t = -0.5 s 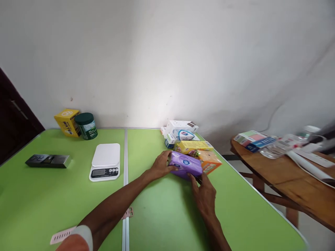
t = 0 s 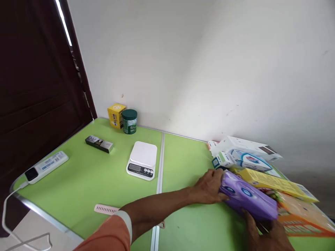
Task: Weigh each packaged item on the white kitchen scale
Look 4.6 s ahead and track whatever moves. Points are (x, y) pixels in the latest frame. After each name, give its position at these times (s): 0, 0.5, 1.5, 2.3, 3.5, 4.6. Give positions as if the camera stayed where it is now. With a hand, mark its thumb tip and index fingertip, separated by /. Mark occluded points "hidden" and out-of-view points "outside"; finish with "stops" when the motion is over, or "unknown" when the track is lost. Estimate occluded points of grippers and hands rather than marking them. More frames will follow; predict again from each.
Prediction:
purple box: (247, 196) (237, 192) stops
slim black and white box: (99, 144) (99, 144) (104, 142) (146, 149) stops
left hand: (237, 208)/(226, 170) (148, 137)/(141, 124) (93, 128)/(97, 133) (130, 136)/(132, 138) (123, 140)/(128, 139) (125, 139)/(132, 139)

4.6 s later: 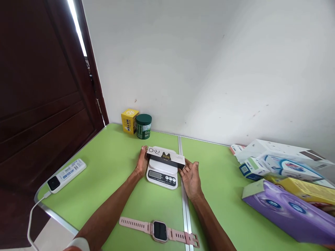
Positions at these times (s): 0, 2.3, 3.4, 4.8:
slim black and white box: (166, 157) (167, 156) (285, 171) (323, 183)
right hand: (196, 161)/(182, 158) (188, 162)/(181, 158) outside/(312, 171) (175, 149)/(175, 143)

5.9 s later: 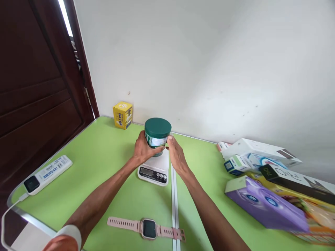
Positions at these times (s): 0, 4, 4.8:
dark green lidded jar: (157, 135) (159, 134) (169, 136)
left hand: (162, 147)/(149, 133) (150, 141)/(143, 131) (178, 149)/(166, 130)
right hand: (170, 134)/(159, 134) (174, 151)/(174, 144) (158, 148)/(181, 133)

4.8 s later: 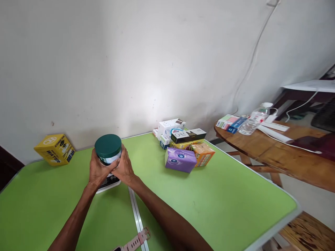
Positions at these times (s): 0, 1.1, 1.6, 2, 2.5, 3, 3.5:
dark green lidded jar: (109, 151) (230, 154) (217, 152) (202, 150) hidden hidden hidden
yellow cube box: (55, 150) (55, 150) (55, 150) (55, 150) (59, 151) (59, 164) (52, 182)
left hand: (118, 159)/(104, 147) (209, 197)/(197, 170) (204, 189)/(194, 167) (166, 189)/(158, 169) (70, 154)/(38, 155) (69, 166)/(49, 168) (63, 185)/(43, 182)
right hand: (104, 168)/(119, 142) (215, 155)/(234, 151) unknown

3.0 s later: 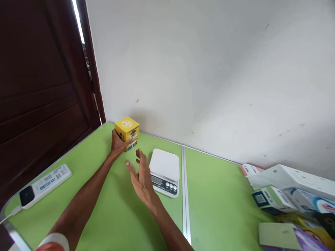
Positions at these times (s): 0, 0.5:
yellow cube box: (127, 133) (123, 148)
left hand: (132, 139)/(120, 132) (129, 157)/(117, 143)

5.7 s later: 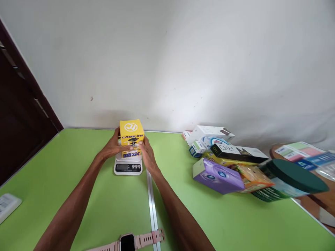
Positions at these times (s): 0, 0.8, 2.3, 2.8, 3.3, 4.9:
yellow cube box: (131, 137) (200, 172) hidden hidden (263, 210) (251, 209)
left hand: (134, 148)/(127, 128) (199, 192)/(182, 157) unknown

